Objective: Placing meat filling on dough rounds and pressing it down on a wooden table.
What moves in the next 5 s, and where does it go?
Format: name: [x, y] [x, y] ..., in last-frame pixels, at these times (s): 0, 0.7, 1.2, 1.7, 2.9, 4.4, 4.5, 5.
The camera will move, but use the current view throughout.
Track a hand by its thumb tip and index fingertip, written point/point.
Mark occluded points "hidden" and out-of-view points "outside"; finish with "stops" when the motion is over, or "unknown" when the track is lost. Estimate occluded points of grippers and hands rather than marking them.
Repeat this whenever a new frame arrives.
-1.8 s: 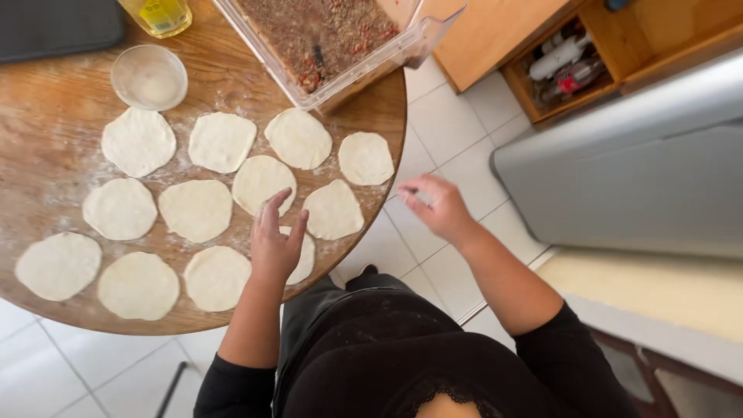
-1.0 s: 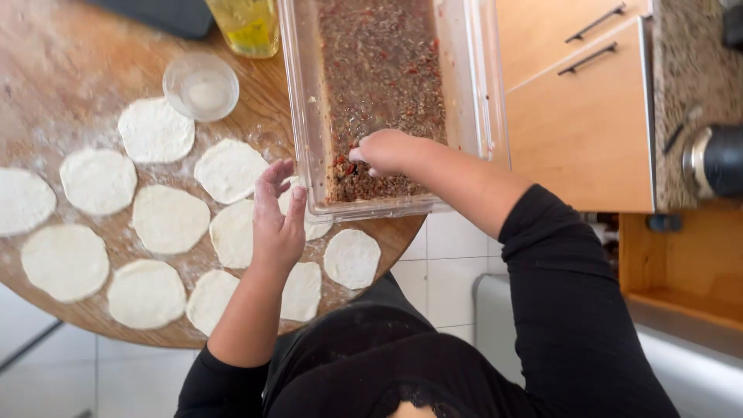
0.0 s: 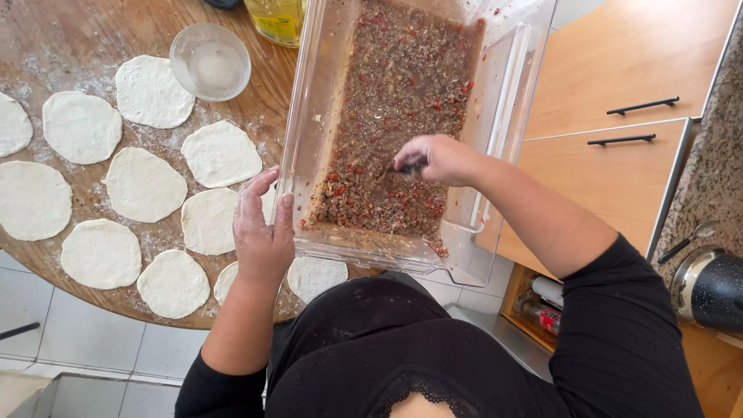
metal spoon with black handle: [409, 167] [412, 124] [375, 92] [352, 183] [369, 238] [382, 222] [378, 224] [378, 230]
left hand: [287, 196]/[274, 176] [287, 190]/[276, 171] [280, 181]/[274, 164] [278, 189]/[271, 170] [279, 200]/[266, 179] [357, 284]/[323, 215] [347, 273]/[319, 214] [368, 286]/[351, 238]
right hand: [410, 180]/[398, 169] [443, 125]/[433, 125] [398, 102]/[396, 105] [373, 185]/[365, 187] [389, 246]/[374, 240] [402, 229]/[387, 220] [398, 232]/[382, 222] [396, 231]/[380, 226]

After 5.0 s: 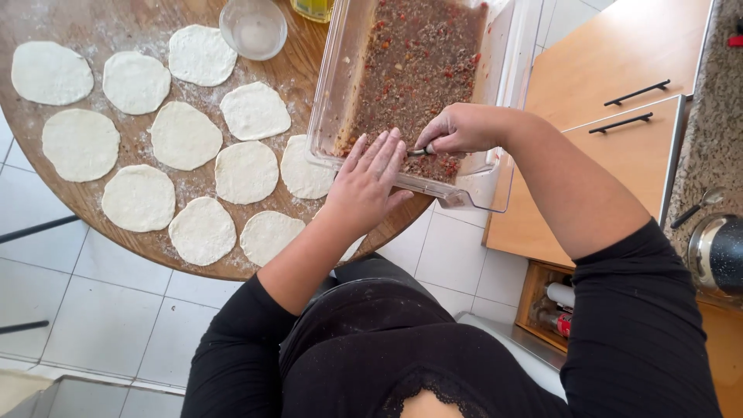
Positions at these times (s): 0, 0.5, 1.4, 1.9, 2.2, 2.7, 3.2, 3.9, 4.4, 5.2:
metal spoon with black handle: [418, 152] [395, 195] [358, 232] [370, 235] [357, 235] [454, 152] [394, 139] [391, 158] [407, 151] [282, 224]
left hand: [411, 193]/[399, 143] [314, 207]/[303, 185] [347, 226]/[349, 217] [345, 228]/[346, 214] [333, 238]/[332, 210] [356, 212]/[353, 193] [368, 107]/[369, 81] [367, 110]/[368, 90] [356, 122]/[356, 102] [257, 238]/[242, 218]
right hand: [435, 150]/[419, 150] [418, 199]/[402, 199] [366, 241]/[361, 234] [382, 245]/[378, 238] [372, 244]/[365, 239] [465, 172]/[458, 159] [407, 140]/[391, 140] [407, 172]/[395, 167] [428, 153]/[411, 150] [298, 239]/[288, 226]

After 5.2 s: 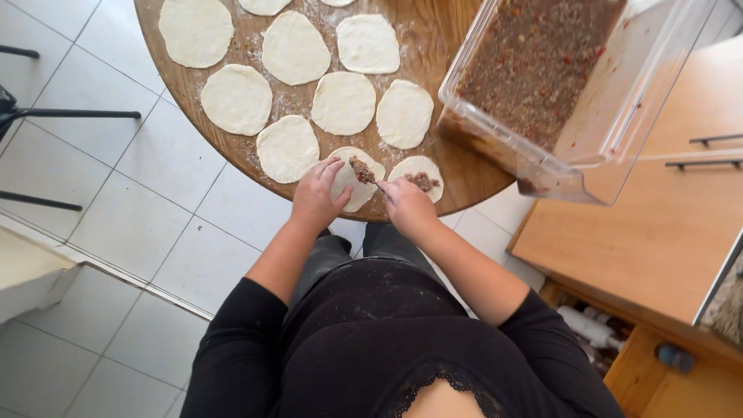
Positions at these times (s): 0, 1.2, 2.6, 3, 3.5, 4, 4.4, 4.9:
metal spoon with black handle: [374, 180] [371, 179] [503, 126] [497, 149] [493, 146] [504, 148] [524, 133] [439, 151]
left hand: [349, 187]/[340, 163] [350, 169]/[348, 163] [523, 93]/[524, 62] [524, 96]/[526, 64] [522, 97]/[525, 70] [518, 95]/[520, 73] [459, 92]/[456, 68] [371, 111]/[369, 95]
right hand: [386, 198]/[379, 183] [383, 207]/[377, 190] [518, 128]/[502, 126] [510, 154]/[494, 148] [520, 157]/[504, 151] [524, 157]/[507, 149] [546, 141]/[527, 136] [459, 164]/[446, 156]

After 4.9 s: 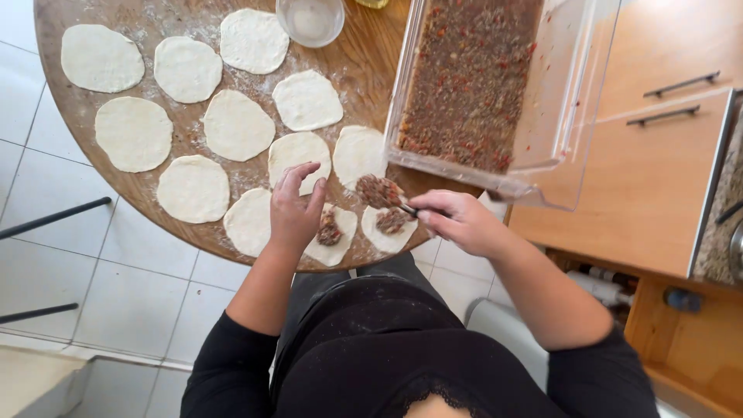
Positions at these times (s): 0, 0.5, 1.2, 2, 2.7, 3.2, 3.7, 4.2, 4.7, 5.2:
metal spoon with black handle: [401, 206] [373, 162] [375, 166] [463, 117] [441, 170] [430, 164] [435, 180] [458, 172] [462, 166] [465, 165]
left hand: [322, 181]/[316, 166] [359, 167]/[353, 141] [367, 167]/[355, 141] [439, 146]/[437, 126] [443, 143]/[434, 122] [442, 145]/[434, 125] [443, 143]/[433, 126] [405, 158]/[398, 144] [437, 205]/[429, 125] [440, 169]/[428, 108]
right hand: [424, 217]/[409, 208] [382, 188]/[376, 167] [382, 187]/[377, 169] [483, 123]/[462, 119] [453, 175]/[435, 170] [452, 172]/[442, 170] [460, 186]/[445, 184] [483, 177]/[463, 172] [481, 178]/[466, 170] [476, 180]/[463, 168]

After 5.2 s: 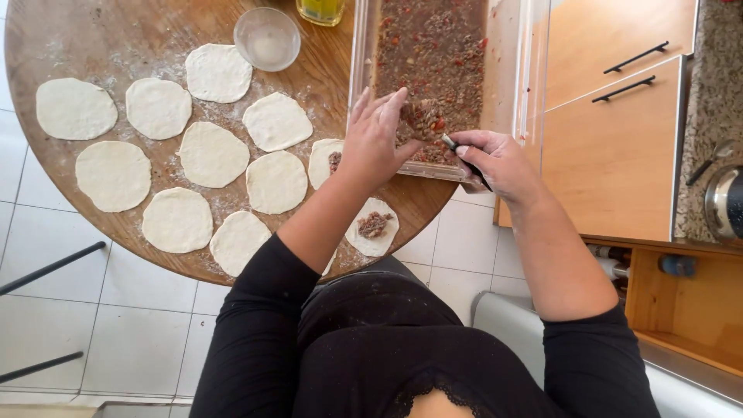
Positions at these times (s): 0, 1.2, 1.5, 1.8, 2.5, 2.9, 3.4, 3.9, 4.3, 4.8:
metal spoon with black handle: [447, 140] [313, 177] [305, 175] [303, 172] [331, 165] [458, 110] [422, 161] [412, 157] [421, 168] [445, 158]
left hand: [423, 144]/[402, 88] [270, 198]/[254, 182] [291, 187]/[267, 161] [292, 174]/[281, 161] [295, 178]/[278, 155] [382, 138]/[370, 113] [405, 122]/[388, 100] [403, 124]/[388, 102] [403, 124]/[388, 104] [405, 127]/[398, 106]
right hand: [459, 152]/[446, 144] [324, 189]/[315, 176] [317, 193]/[308, 177] [314, 193]/[307, 176] [344, 186]/[337, 169] [474, 120]/[468, 120] [435, 163]/[432, 166] [435, 163]/[425, 163] [442, 175]/[426, 173] [463, 159]/[446, 157]

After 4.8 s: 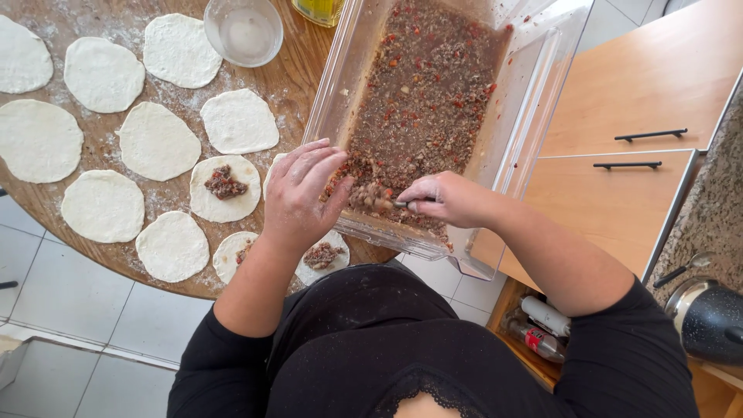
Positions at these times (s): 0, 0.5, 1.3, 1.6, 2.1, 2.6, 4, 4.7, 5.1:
metal spoon with black handle: [397, 202] [405, 195] [415, 189] [367, 203] [206, 234] [202, 235] [214, 231] [416, 152] [393, 181]
left hand: [348, 178]/[342, 156] [390, 200]/[396, 189] [352, 230]/[349, 217] [276, 229]/[277, 223] [156, 246]/[147, 234] [186, 244]/[163, 221] [204, 239]/[166, 205] [334, 206]/[318, 168] [363, 181]/[352, 149]
right hand: [414, 209]/[400, 201] [418, 201]/[404, 193] [432, 198]/[419, 188] [390, 217]/[376, 203] [215, 245]/[209, 233] [222, 258]/[206, 238] [230, 239]/[221, 228] [430, 164]/[422, 155] [406, 183]/[389, 180]

